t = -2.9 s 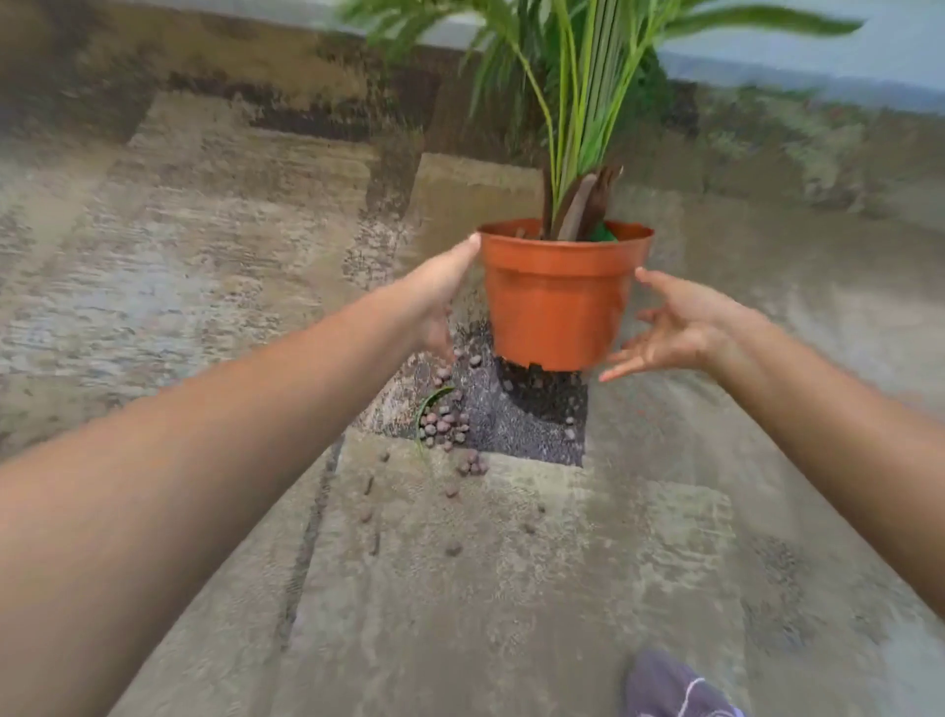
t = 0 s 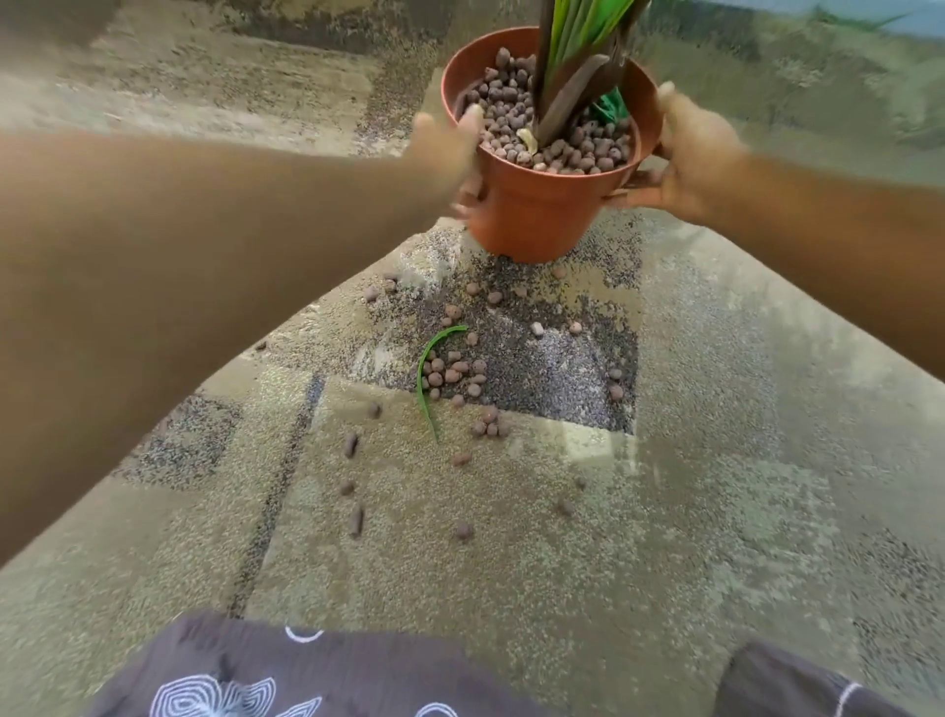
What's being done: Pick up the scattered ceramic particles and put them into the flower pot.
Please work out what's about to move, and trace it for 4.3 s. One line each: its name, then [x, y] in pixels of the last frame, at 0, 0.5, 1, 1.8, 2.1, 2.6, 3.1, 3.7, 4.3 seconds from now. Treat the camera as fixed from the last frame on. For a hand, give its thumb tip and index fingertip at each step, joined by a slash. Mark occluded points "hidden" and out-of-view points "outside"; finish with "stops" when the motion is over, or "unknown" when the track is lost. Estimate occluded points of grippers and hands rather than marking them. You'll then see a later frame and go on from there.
long green leaf: hidden [635, 188] [635, 188] [635, 188] [635, 188] [635, 188] [635, 188] [618, 223] [596, 267]
left hand: [467, 111]/[454, 123] [226, 316]/[240, 286] [246, 340]/[250, 311] [261, 350]/[274, 334] [276, 331]/[285, 325] [518, 56]/[540, 21] [380, 257]/[399, 209] [406, 251]/[424, 236] [384, 297]/[388, 259]
right hand: [655, 118]/[638, 122] [548, 290]/[531, 268] [548, 297]/[533, 295] [530, 318]/[532, 310] [551, 284]/[555, 272] [616, 36]/[624, 43] [646, 238]/[651, 193] [628, 210]/[623, 191] [596, 334]/[594, 327]

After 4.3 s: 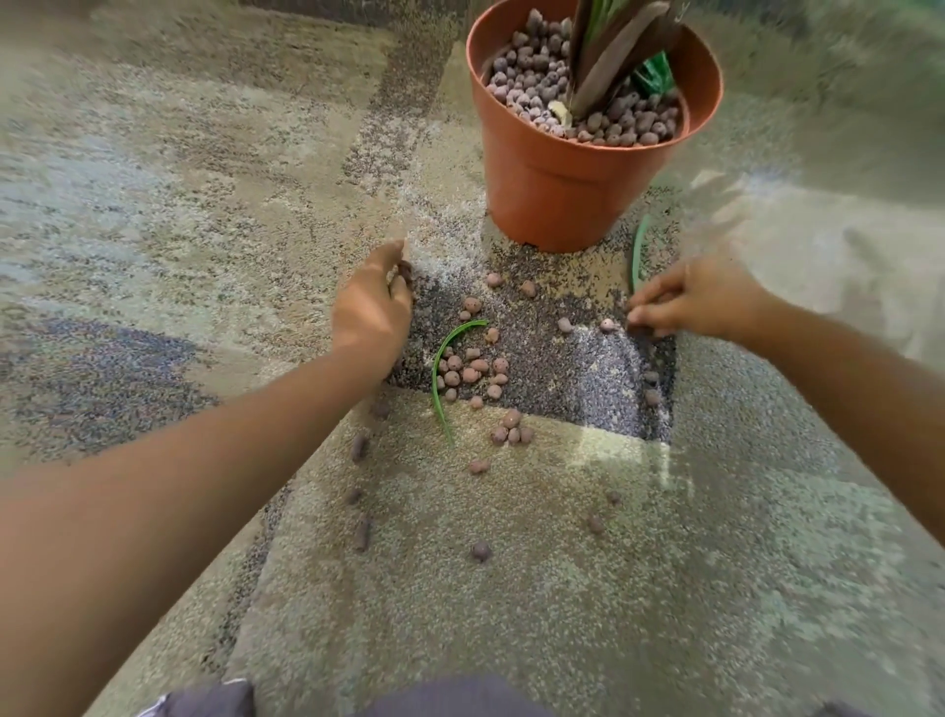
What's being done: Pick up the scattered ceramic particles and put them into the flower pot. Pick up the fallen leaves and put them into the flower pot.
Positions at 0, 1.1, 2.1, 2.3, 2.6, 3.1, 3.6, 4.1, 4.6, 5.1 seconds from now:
curved green leaf: [436, 359] [436, 359] [436, 359] [436, 359] [436, 359] [436, 359] [436, 359] [436, 359] [530, 425] [533, 460]
long green leaf: [638, 256] [587, 353] [587, 353] [587, 353] [587, 353] [587, 353] [587, 353] [587, 353] [502, 460] [520, 538]
bunch of brown ceramic pebbles: [474, 374] [474, 374] [474, 374] [484, 377] [473, 382] [503, 395] [477, 364] [472, 370] [503, 393] [480, 420]
left hand: [396, 286]/[402, 245] [485, 437]/[460, 373] [430, 558]/[479, 485] [428, 499]/[463, 425] [376, 382]/[366, 327] [482, 302]/[454, 272] [434, 288]/[452, 251] [444, 280]/[470, 251] [486, 433]/[496, 391] [410, 359]/[417, 304]
right hand: [629, 331]/[627, 323] [515, 427]/[562, 357] [527, 576]/[477, 520] [508, 518]/[473, 454] [577, 400]/[568, 341] [498, 303]/[513, 262] [508, 286]/[498, 259] [511, 282]/[460, 242] [547, 398]/[530, 357] [542, 426]/[512, 403]

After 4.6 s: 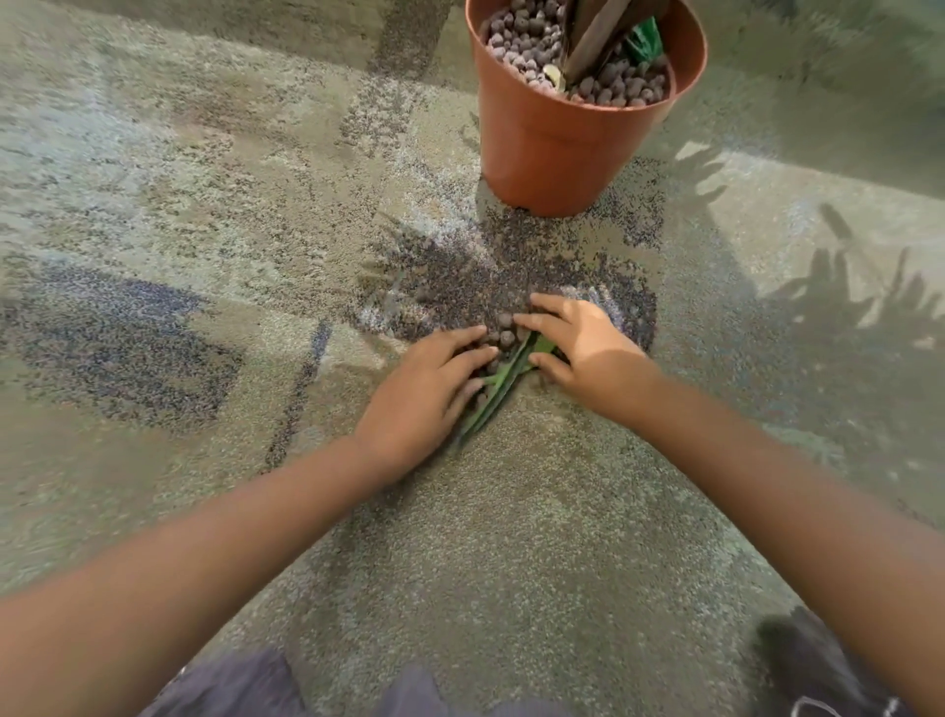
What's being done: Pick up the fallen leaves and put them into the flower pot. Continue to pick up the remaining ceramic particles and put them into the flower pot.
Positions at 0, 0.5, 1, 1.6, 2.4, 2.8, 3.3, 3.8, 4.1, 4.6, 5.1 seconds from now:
curved green leaf: [520, 367] [522, 402] [540, 334] [536, 355] [621, 6] [660, 80] stops
long green leaf: [495, 392] [509, 462] [494, 328] [498, 336] outside [531, 83] stops
bunch of brown ceramic pebbles: [495, 347] [472, 370] [472, 370] [488, 373] [480, 370] [480, 370] [497, 360] [486, 373] stops
left hand: [479, 380]/[488, 343] [407, 314]/[414, 262] [451, 331]/[446, 295] [455, 349]/[466, 333] outside [486, 205]/[504, 193] [474, 379]/[474, 331] [444, 367]/[456, 361] [440, 361]/[457, 355] [442, 365]/[451, 353] [443, 365]/[457, 360]
right hand: [536, 351]/[520, 314] [531, 376]/[502, 355] [602, 319]/[600, 309] [563, 333]/[537, 311] [637, 11]/[644, 0] [590, 246]/[560, 238] [548, 343]/[530, 311] [578, 323]/[570, 303] [599, 154]/[589, 132] [645, 184]/[641, 129] [576, 369]/[559, 335]

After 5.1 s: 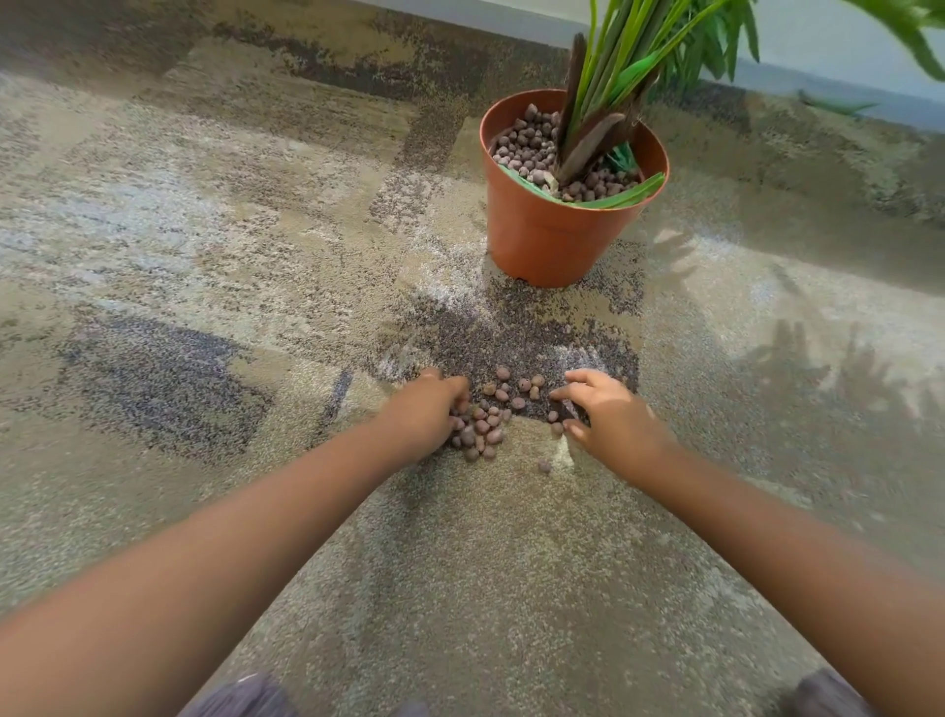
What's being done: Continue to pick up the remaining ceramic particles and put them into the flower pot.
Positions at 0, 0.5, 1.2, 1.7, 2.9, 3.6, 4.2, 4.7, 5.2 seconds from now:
bunch of brown ceramic pebbles: [481, 423] [487, 423] [487, 423] [500, 419] [481, 432] stops
left hand: [449, 412]/[462, 407] [494, 318]/[492, 315] [437, 330]/[447, 305] [500, 390]/[520, 364] [435, 305]/[426, 290] [455, 452]/[461, 411] [464, 423]/[463, 416] [560, 98]/[540, 123] [422, 362]/[425, 344]
right hand: [567, 419]/[553, 388] [580, 413]/[569, 397] [584, 394]/[577, 366] [530, 388]/[521, 376] [563, 339]/[561, 324] [544, 447]/[553, 411] [544, 415]/[543, 400] [582, 133]/[600, 101] [553, 407]/[550, 377]

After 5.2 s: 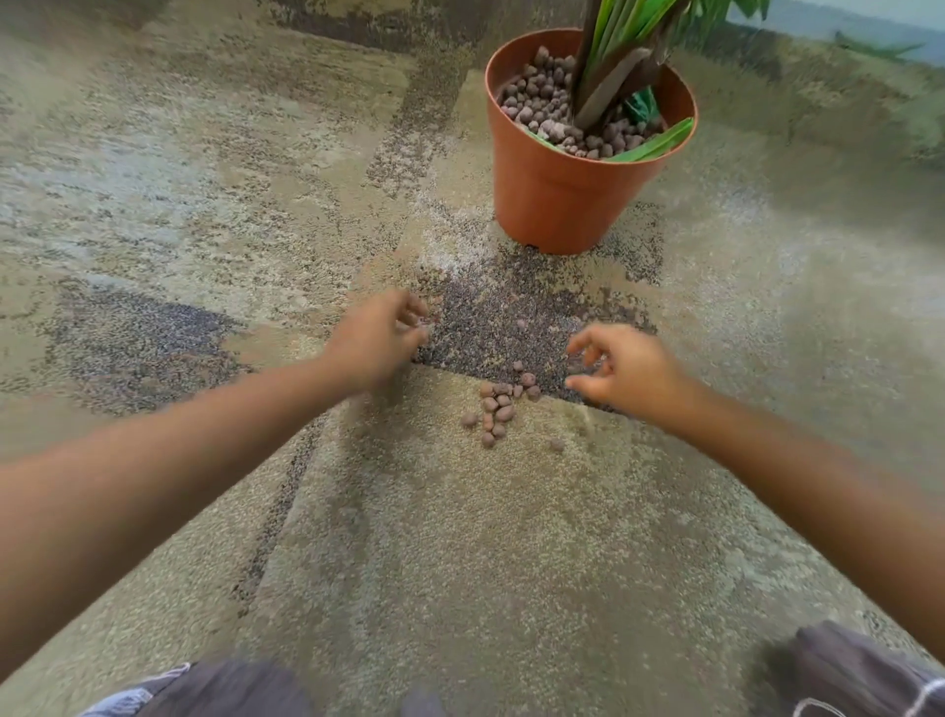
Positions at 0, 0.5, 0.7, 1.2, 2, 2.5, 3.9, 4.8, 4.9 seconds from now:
bunch of brown ceramic pebbles: [498, 408] [515, 391] [512, 409] [512, 436] [536, 446] [536, 446] [536, 446] hidden hidden
left hand: [426, 335]/[429, 316] [520, 429]/[506, 364] [516, 441]/[515, 381] [489, 429]/[514, 407] outside [491, 419]/[491, 353] [538, 133]/[534, 124] [519, 480]/[536, 446] [516, 486]/[531, 460]
right hand: [566, 382]/[562, 350] [508, 394]/[528, 335] [517, 400]/[516, 357] [568, 361]/[557, 342] [629, 24]/[630, 17] [581, 395]/[568, 335] [622, 163]/[614, 145] [533, 515]/[533, 428] [527, 509]/[524, 443]

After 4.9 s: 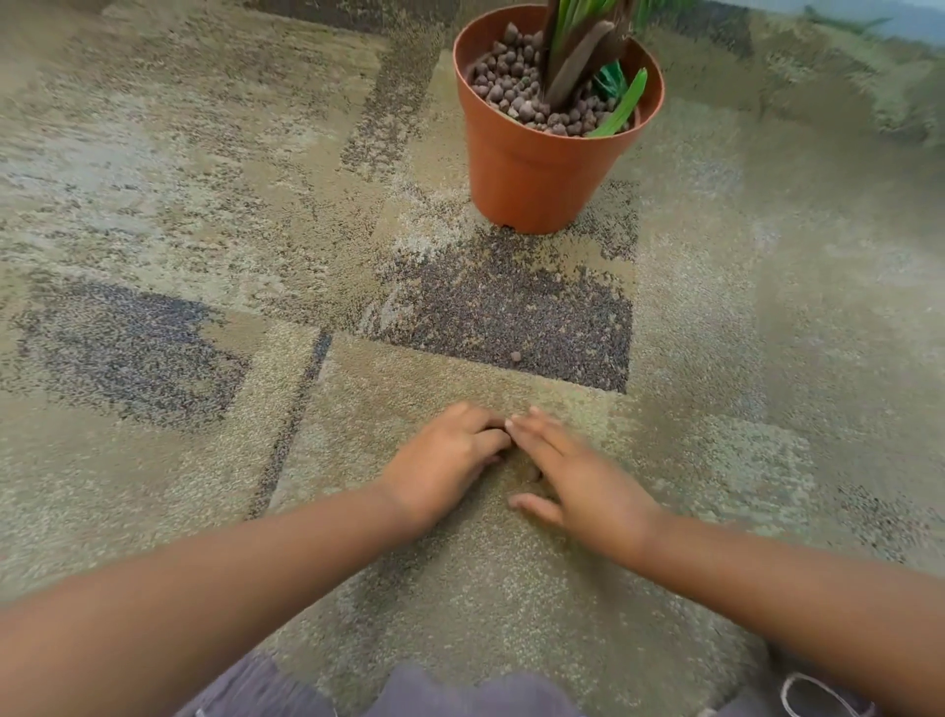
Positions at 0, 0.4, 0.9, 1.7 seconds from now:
left hand: [497, 460]/[511, 435] [489, 427]/[498, 418] [541, 29]/outside [473, 418]/[475, 411]
right hand: [508, 482]/[503, 419] [542, 423]/[523, 418] [598, 25]/outside [534, 344]/[516, 342]

